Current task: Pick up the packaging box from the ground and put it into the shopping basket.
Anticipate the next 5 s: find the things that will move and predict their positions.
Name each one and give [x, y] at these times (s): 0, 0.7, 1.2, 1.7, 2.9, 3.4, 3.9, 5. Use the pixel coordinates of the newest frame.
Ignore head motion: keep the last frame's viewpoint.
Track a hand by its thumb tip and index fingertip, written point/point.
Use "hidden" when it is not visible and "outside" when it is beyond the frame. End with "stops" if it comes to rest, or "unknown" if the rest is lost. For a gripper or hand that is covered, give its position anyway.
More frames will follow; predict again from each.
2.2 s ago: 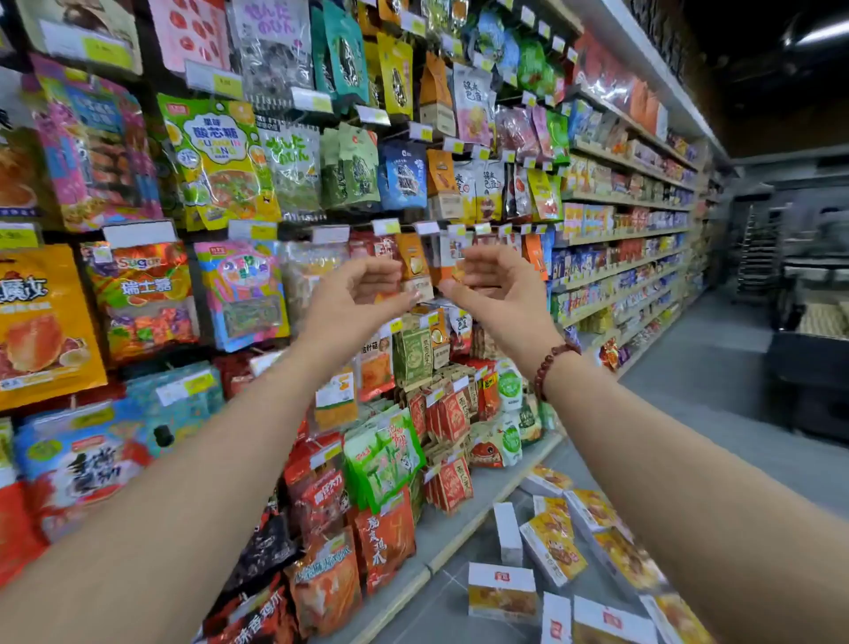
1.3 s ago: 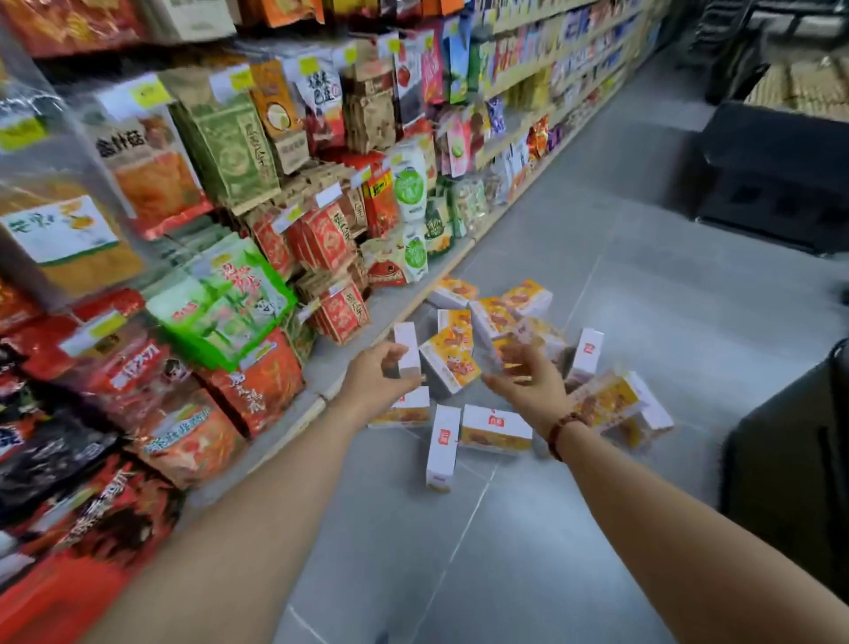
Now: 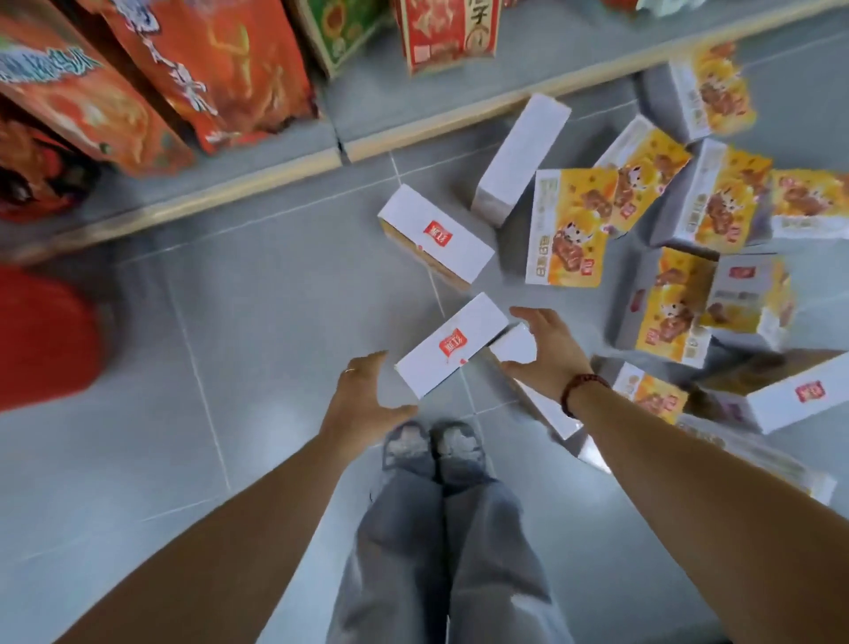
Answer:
white and yellow snack box: [451, 345] [453, 343] [441, 336] [298, 285] hidden hidden outside outside
left hand: [417, 406]/[386, 349] [449, 383]/[411, 337] [421, 378]/[408, 333] [254, 369]/[225, 221] unknown
right hand: [504, 360]/[512, 307] [473, 357]/[457, 304] [450, 345]/[445, 297] [388, 303]/[356, 175] unknown

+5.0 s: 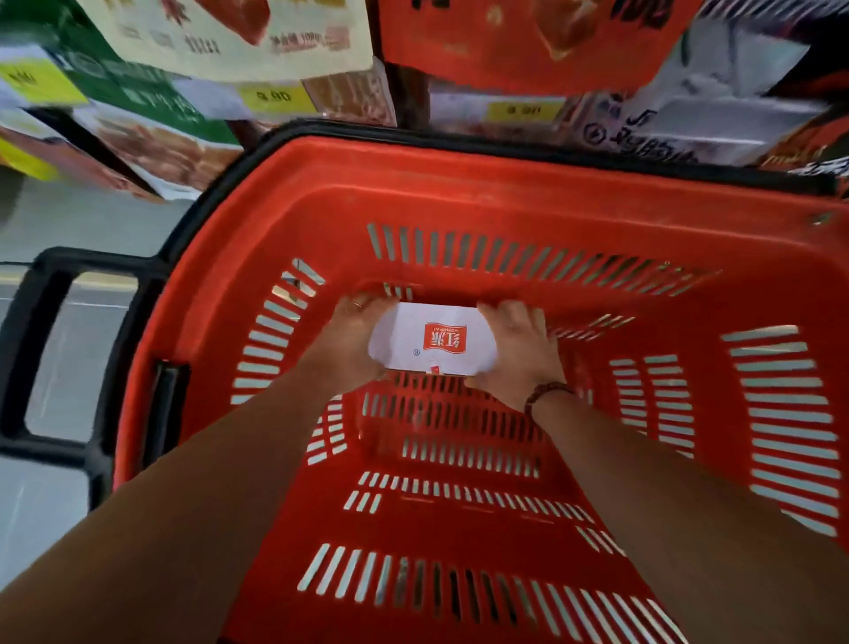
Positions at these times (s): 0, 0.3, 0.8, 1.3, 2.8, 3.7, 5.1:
left hand: [391, 372]/[396, 297] [396, 365]/[401, 310] [408, 372]/[418, 314] unknown
right hand: [465, 379]/[480, 302] [463, 385]/[480, 314] [485, 375]/[504, 311] unknown

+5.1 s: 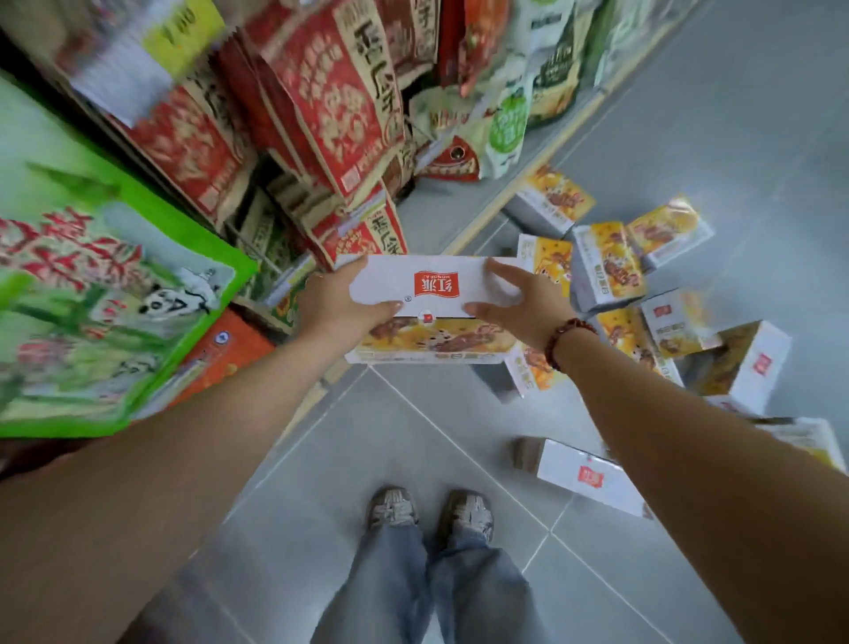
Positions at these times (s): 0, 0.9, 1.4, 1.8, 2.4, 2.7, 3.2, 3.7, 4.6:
white and yellow snack box: [432, 307] hidden hidden hidden hidden outside outside outside outside

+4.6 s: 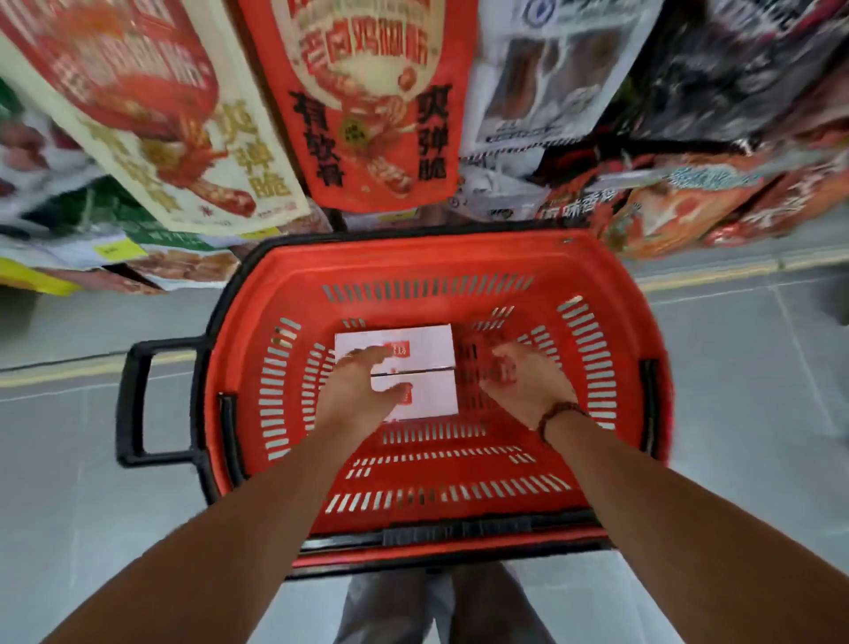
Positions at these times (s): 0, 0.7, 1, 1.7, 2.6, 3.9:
left hand: [409, 381]/[393, 349] outside unknown
right hand: [481, 377]/[490, 350] outside unknown

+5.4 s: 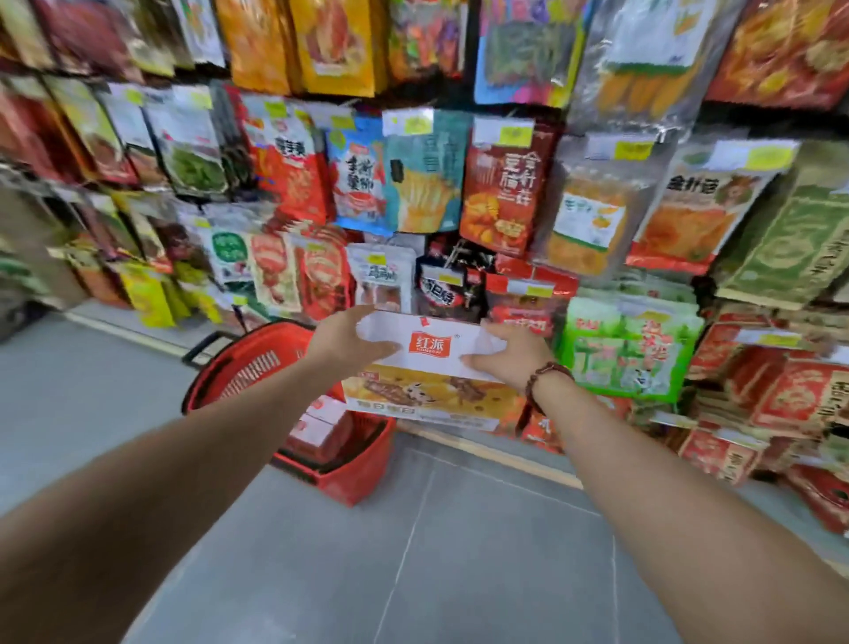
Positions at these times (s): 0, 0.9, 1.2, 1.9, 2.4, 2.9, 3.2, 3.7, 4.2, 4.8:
white and yellow snack box: [432, 369] [297, 313] [280, 318] [257, 369] [272, 411] [279, 423] [281, 433] [277, 437] [273, 428] [273, 428]
left hand: [400, 340]/[374, 301] [275, 294]/[256, 281] [260, 303]/[250, 291] [241, 358]/[247, 344] [258, 404]/[263, 386] [266, 419]/[271, 398] [267, 429]/[271, 409] [262, 433]/[280, 409] [263, 401]/[273, 392] [301, 329]/[312, 325]
right hand: [458, 351]/[482, 320] [310, 294]/[329, 282] [294, 303]/[314, 292] [262, 371]/[292, 360] [279, 415]/[304, 404] [288, 427]/[311, 415] [288, 439]/[310, 426] [285, 447]/[302, 423] [287, 417]/[306, 412] [310, 365]/[336, 366]

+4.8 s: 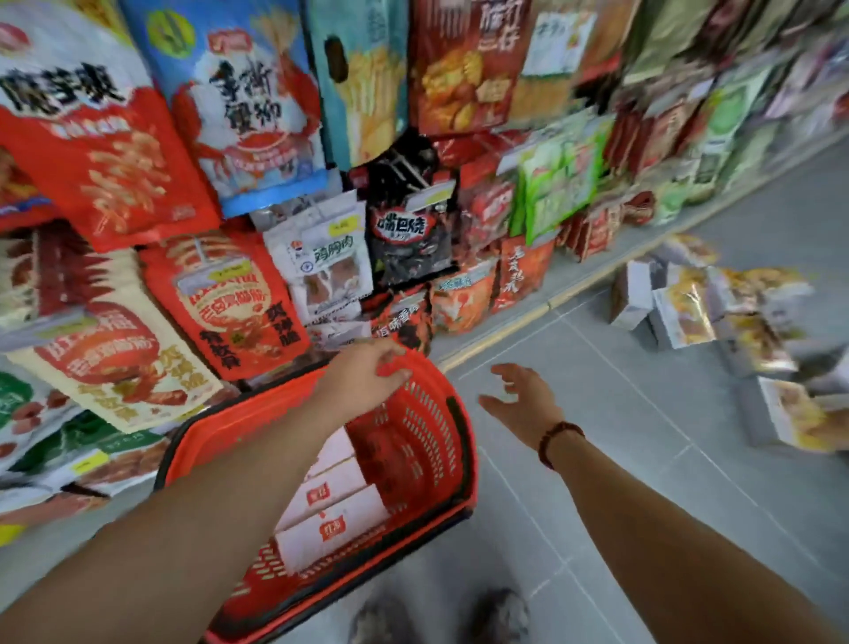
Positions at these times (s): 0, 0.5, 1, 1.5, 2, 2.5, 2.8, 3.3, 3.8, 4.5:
white and yellow snack box: [683, 316] [683, 316] [683, 316] [683, 316] [683, 316] [683, 316] [687, 318] [688, 318] [741, 252] outside
left hand: [407, 372]/[404, 357] [810, 346]/[791, 324] outside [834, 184]/[820, 176] [794, 193]/[782, 189] [713, 266]/[709, 259] [698, 294]/[696, 283] [700, 298]/[698, 286] [741, 230]/[738, 217] outside
right hand: [476, 395]/[487, 370] outside outside outside [848, 230]/outside [747, 297]/[749, 299] [711, 321]/[720, 324] [708, 314]/[718, 322] [774, 239]/[783, 241] outside

